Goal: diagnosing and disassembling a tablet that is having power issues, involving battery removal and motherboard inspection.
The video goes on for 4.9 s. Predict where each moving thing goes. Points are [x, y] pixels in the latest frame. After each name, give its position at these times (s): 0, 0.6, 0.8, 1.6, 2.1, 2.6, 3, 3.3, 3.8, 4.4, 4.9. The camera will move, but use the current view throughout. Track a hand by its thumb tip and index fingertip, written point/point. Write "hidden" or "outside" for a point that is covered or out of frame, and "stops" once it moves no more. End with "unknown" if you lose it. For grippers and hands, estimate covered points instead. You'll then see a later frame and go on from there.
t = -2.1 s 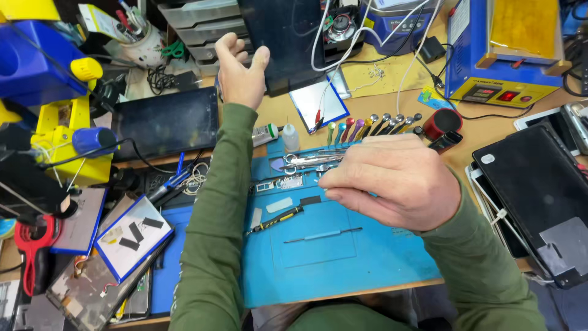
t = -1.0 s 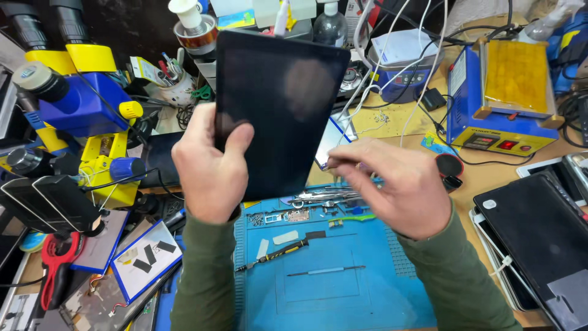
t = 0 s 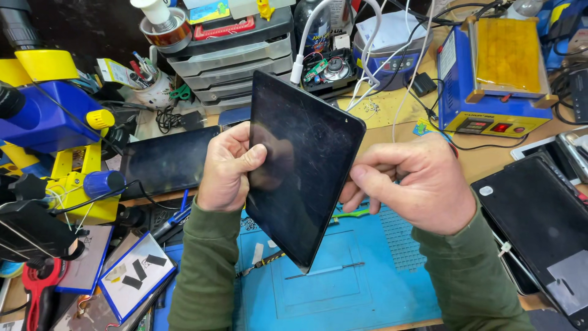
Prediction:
black Pixart tablet: [299, 164] [299, 163] [299, 163] [292, 160] [296, 161] [297, 161] [298, 152] stops
left hand: [269, 148]/[269, 145] [266, 150]/[268, 146] [265, 151]/[266, 147] [258, 151]/[260, 143] [257, 153]/[260, 144] [256, 153]/[258, 147] [253, 153]/[255, 140] stops
right hand: [351, 169]/[353, 189] [351, 172]/[350, 192] [350, 173]/[348, 192] [349, 174]/[344, 189] [354, 179]/[338, 182] [360, 174]/[351, 182] [367, 158]/[357, 168] [370, 156]/[363, 173] [371, 158]/[363, 172] [370, 158]/[367, 176] [372, 158]/[369, 177]

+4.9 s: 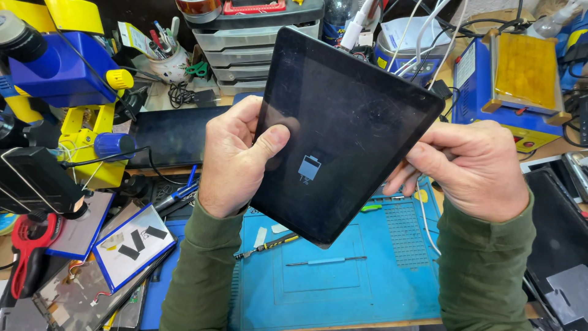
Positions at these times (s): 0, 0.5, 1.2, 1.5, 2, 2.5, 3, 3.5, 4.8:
black Pixart tablet: [334, 132] [334, 132] [340, 121] [343, 124] [341, 123] [342, 129] [343, 139] [295, 99] [297, 57]
left hand: [288, 128]/[289, 117] [287, 128]/[290, 112] [289, 126]/[285, 113] [295, 131]/[290, 114] [293, 141]/[287, 127] [298, 149]/[291, 129] [302, 156]/[300, 126] [268, 108]/[250, 73] [275, 61]/[273, 52]
right hand: [407, 145]/[398, 164] [406, 146]/[399, 166] [406, 137]/[410, 138] [411, 130]/[417, 138] [413, 119]/[412, 127] [413, 119]/[418, 130] [416, 123]/[420, 133] [443, 117]/[433, 96] [420, 120]/[410, 117]

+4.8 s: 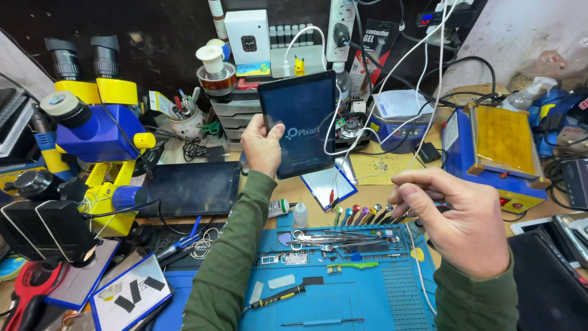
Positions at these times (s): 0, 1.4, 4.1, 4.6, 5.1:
black Pixart tablet: [300, 123] [300, 128] [299, 137] stops
left hand: [281, 126]/[279, 119] [285, 134]/[282, 129] [289, 323]/outside outside outside
right hand: [403, 187]/[395, 184] [411, 189]/[402, 186] [280, 277]/[324, 292] [403, 227]/[424, 234] outside

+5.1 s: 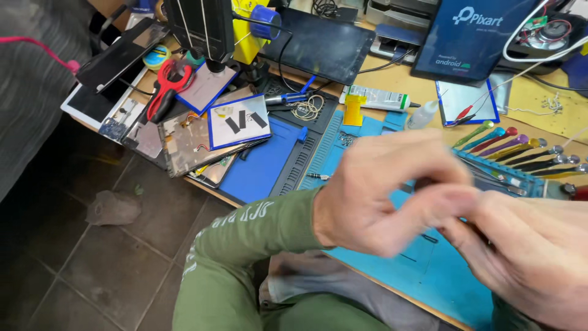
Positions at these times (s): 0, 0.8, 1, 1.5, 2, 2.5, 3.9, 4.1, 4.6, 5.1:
blue-edged battery with black tape strips: [239, 121] [239, 121] [239, 121] [239, 121] [239, 121] [245, 118] [212, 104] [213, 110] [203, 108] [213, 96]
tablet screen assembly with orange flex cable: [198, 140] [198, 140] [198, 140] [200, 139] [200, 139] [205, 135] [182, 123] [183, 124] [181, 127] [184, 129]
left hand: [463, 197]/[462, 197] [283, 176]/[270, 172] [271, 146]/[247, 110] [251, 152]/[238, 134] [243, 151]/[230, 135] [231, 151]/[217, 135] [138, 113]/[149, 122] [134, 113]/[151, 123] [135, 120]/[152, 128] [128, 131]/[150, 137]
right hand: [459, 222]/[480, 231] [350, 250]/[356, 248] [353, 255]/[356, 257] [319, 246]/[324, 245] [273, 156]/[271, 144] [275, 138]/[265, 102] [236, 110]/[236, 87] [246, 100]/[241, 96] [225, 94]/[229, 97] [237, 81]/[246, 89]

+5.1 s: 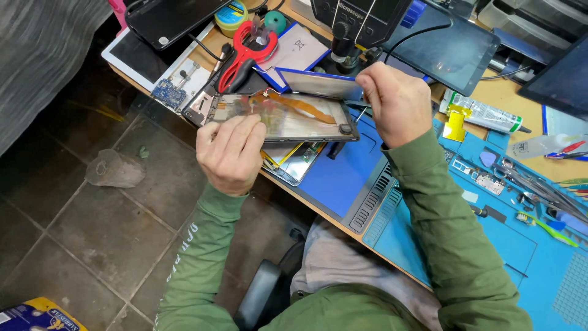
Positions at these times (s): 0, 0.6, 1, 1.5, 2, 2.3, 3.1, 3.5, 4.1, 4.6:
blue-edged battery with black tape strips: [322, 85] [364, 84] [407, 119] [422, 205] [417, 227] [435, 244] [397, 226] [368, 207] [370, 191] [302, 115]
tablet screen assembly with orange flex cable: [280, 118] [258, 125] [255, 132] [254, 155] [264, 106] [311, 96] [254, 112] [251, 94] [256, 93] [262, 91]
red and black spring clamp: [248, 52] [248, 52] [248, 52] [248, 52] [248, 52] [248, 52] [248, 52] [248, 52] [248, 52] [239, 38]
left hand: [249, 121]/[263, 128] [226, 138]/[241, 141] [219, 153]/[239, 154] [205, 182]/[232, 176] [217, 135]/[200, 139] [258, 141]/[238, 136] [233, 129]/[243, 132] [253, 119]/[253, 113] [297, 132]/[250, 110] [242, 57]/[216, 47]
right hand: [362, 74]/[366, 84] [425, 83]/[414, 97] [484, 114]/[476, 130] [489, 178]/[480, 194] [474, 199]/[458, 213] [496, 220]/[476, 233] [456, 216]/[442, 231] [427, 211]/[415, 224] [416, 216]/[402, 221] [313, 151]/[312, 154]

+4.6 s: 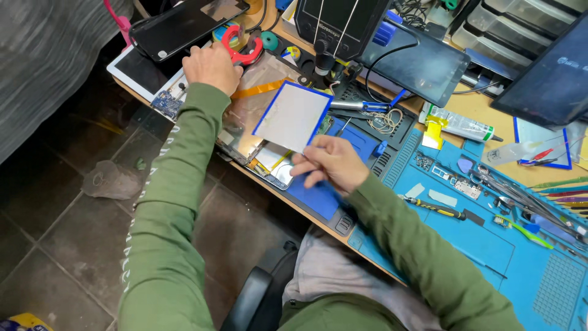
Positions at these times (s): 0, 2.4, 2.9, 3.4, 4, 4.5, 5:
blue-edged battery with black tape strips: [293, 117] [273, 109] stops
right hand: [304, 152]/[303, 155] [403, 248]/[384, 239] [407, 249]/[388, 240] [427, 255]/[410, 248] [528, 222]/[529, 227] [520, 226]/[523, 229] [512, 219]/[521, 207]

